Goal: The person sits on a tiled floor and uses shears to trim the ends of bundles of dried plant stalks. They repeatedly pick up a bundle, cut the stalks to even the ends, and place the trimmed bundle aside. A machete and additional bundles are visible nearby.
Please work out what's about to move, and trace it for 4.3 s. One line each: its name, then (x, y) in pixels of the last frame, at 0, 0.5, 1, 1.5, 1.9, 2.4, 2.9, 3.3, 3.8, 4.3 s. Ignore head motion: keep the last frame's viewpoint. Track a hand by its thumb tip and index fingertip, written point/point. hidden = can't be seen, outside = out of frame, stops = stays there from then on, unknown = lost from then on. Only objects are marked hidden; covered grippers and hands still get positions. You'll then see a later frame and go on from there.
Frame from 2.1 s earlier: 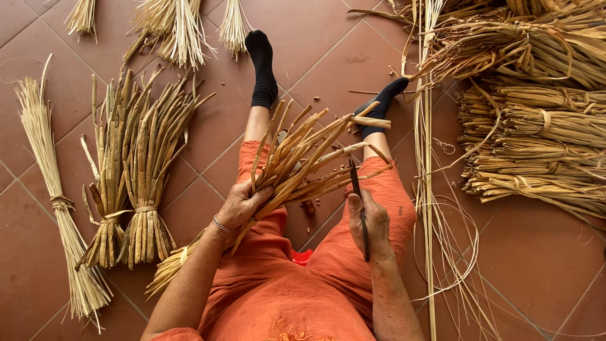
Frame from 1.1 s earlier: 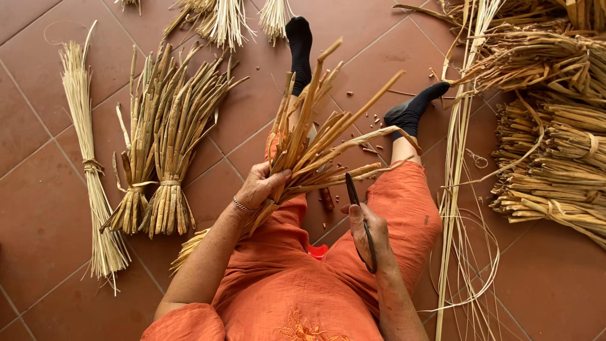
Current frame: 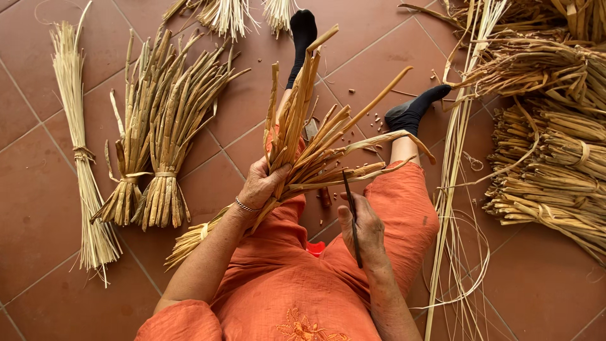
right hand: (341, 207)/(346, 194) (349, 203)/(343, 205) (345, 201)/(352, 195) (376, 199)/(336, 208) (375, 202)/(335, 209) (342, 210)/(340, 213) (337, 200)/(340, 207) (336, 202)/(340, 211) (336, 205)/(336, 212) (337, 204)/(343, 212)

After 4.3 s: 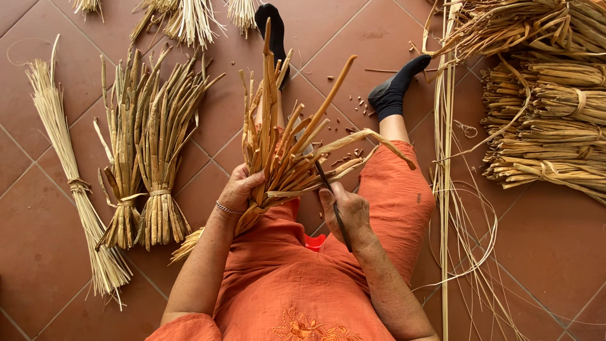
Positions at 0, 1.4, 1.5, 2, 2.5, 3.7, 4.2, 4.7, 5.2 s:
black metal shears: (331, 201) (357, 202) (347, 202) (342, 199) (342, 202) (337, 191) (333, 199) stops
double-tied bundle of dried stalks: (265, 178) (280, 181) (278, 183) (285, 181) (286, 180) (285, 196) stops
left hand: (264, 172)/(271, 164) (283, 166)/(287, 160) (283, 165)/(288, 159) (292, 168)/(297, 161) (292, 168)/(296, 162) (300, 185)/(307, 177) (293, 174)/(299, 168) (298, 176)/(300, 166) (297, 177)/(299, 168)
right hand: (323, 192)/(333, 199) (347, 202)/(350, 191) (330, 202)/(344, 188) (324, 193)/(341, 184) (329, 196)/(335, 197) (330, 186)/(327, 190) (328, 197)/(322, 197) (319, 192)/(325, 193) (321, 189)/(327, 195)

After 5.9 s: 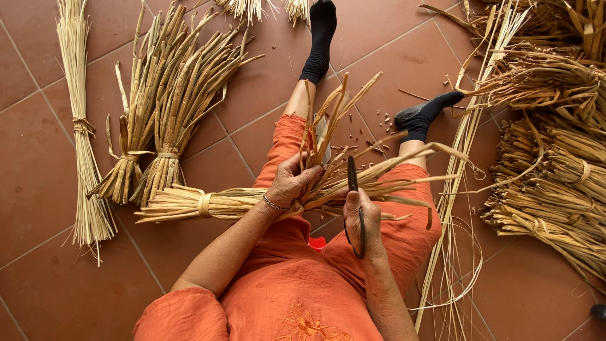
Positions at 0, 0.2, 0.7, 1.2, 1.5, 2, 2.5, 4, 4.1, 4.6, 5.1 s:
black metal shears: (354, 197) (352, 197) (348, 197) (343, 196) (389, 197) (387, 202) (348, 206) (351, 202) (350, 202) (358, 204) (355, 208)
double-tied bundle of dried stalks: (297, 192) (297, 192) (294, 194) (289, 180) (291, 165) (287, 146) (284, 150) (305, 157) (304, 154) (285, 145) (293, 147)
left hand: (316, 169)/(319, 160) (314, 165)/(317, 158) (315, 165)/(317, 159) (314, 201)/(306, 149) (293, 183)/(283, 149) (277, 162)/(282, 154) (274, 158)/(278, 166) (296, 169)/(303, 169) (294, 167)/(301, 168) (271, 145)/(282, 150) (276, 144)/(292, 148)
right hand: (353, 192)/(340, 197) (351, 190)/(337, 194) (347, 190)/(333, 194) (346, 191)/(333, 187) (403, 202)/(372, 183) (398, 201)/(372, 190) (338, 202)/(334, 193) (350, 195)/(338, 197) (351, 196)/(337, 201) (362, 197)/(342, 199) (356, 203)/(339, 197)

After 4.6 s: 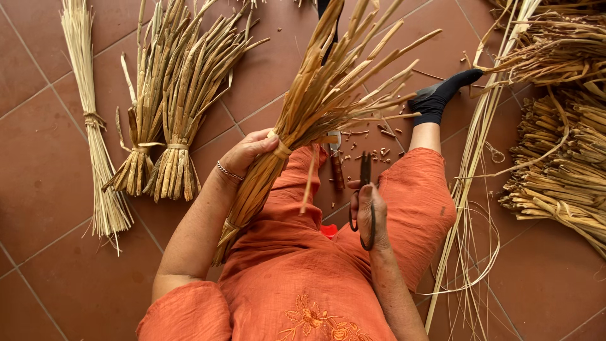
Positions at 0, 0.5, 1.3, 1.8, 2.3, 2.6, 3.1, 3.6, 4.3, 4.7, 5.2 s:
black metal shears: (365, 192) (362, 196) (392, 177) (332, 159) (400, 177) (408, 215) (409, 231) (414, 165) (431, 129) (402, 122) (433, 156)
double-tied bundle of dried stalks: (290, 134) (297, 136) (326, 168) (327, 162) (364, 155) (377, 170) (385, 182) (392, 113) (254, 58) (240, 99) (236, 108)
left hand: (276, 135)/(287, 140) (281, 135)/(297, 138) (357, 179)/(352, 173) (356, 212)/(355, 209) (343, 188)/(324, 153) (369, 216)/(361, 188) (387, 234)/(376, 235) (412, 179)/(468, 115) (218, 156)/(194, 141) (221, 177)/(201, 166) (223, 176)/(204, 177)
right hand: (370, 186)/(350, 187) (363, 192)/(346, 185) (367, 174)/(376, 161) (307, 167)/(321, 148) (366, 180)/(375, 163) (386, 208)/(392, 179) (380, 223)/(389, 199) (372, 168)/(390, 141) (402, 109)/(414, 112) (378, 109)/(391, 98) (422, 142)/(424, 137)

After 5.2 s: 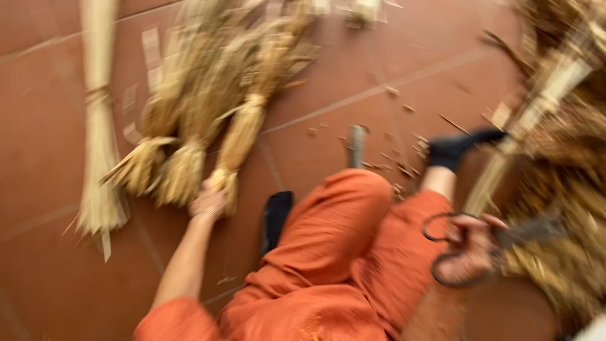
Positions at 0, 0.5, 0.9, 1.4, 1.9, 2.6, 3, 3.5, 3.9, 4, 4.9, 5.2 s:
black metal shears: (488, 242) (475, 309) (490, 303) (504, 275) (509, 321) (442, 329) (383, 273) (437, 220) (404, 236) (399, 235) (416, 249) (450, 299)
double-tied bundle of dried stalks: (254, 106) (596, 292) stops
single-tied bundle of dried stalks: (553, 287) (553, 287) (553, 287) (557, 290) (554, 308) (527, 251) (455, 157) (440, 156) (423, 172) (425, 172) (437, 187) (423, 203)
left hand: (231, 184)/(208, 180) (259, 183)/(236, 165) (294, 153)/(275, 132) unknown
right hand: (480, 225)/(479, 217) (480, 295)/(470, 290) (522, 297)/(493, 290) (526, 254)/(506, 289) (524, 306)/(519, 303) (429, 307)/(450, 306) (374, 261)/(388, 250) (429, 219)/(430, 197) (403, 220)/(418, 205) (396, 220)/(409, 204) (419, 239)/(419, 230) (461, 297)/(449, 273)

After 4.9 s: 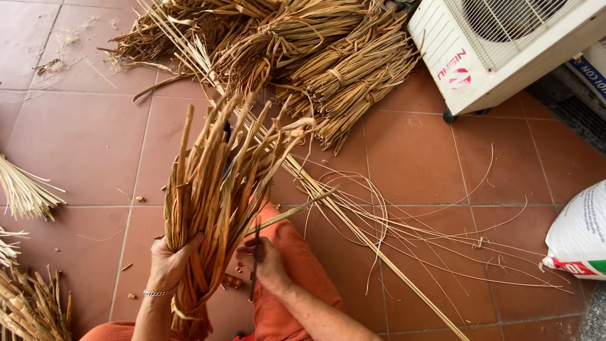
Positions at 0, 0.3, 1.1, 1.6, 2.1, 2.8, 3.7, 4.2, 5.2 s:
black metal shears: (256, 256) (306, 248) (305, 218) (304, 212) (315, 200) (270, 238) (339, 225) (319, 229) (305, 210)
single-tied bundle of dried stalks: (210, 213) (232, 222) (257, 220) (256, 221) (258, 221) (253, 220) (244, 228) (256, 219) (210, 215)
left hand: (198, 239)/(199, 232) (214, 238)/(217, 236) (248, 246)/(250, 238) (247, 250)/(250, 241) (249, 250)/(253, 242) (257, 247)/(259, 238) (233, 237)/(239, 235) (267, 250)/(253, 226) (218, 251)/(220, 232)
right hand: (240, 255)/(244, 242) (299, 243)/(290, 234) (309, 224)/(295, 202) (305, 204)/(292, 209) (313, 193)/(304, 202) (286, 217)/(250, 243) (339, 220)/(324, 216) (314, 227)/(307, 225) (297, 213)/(290, 197)

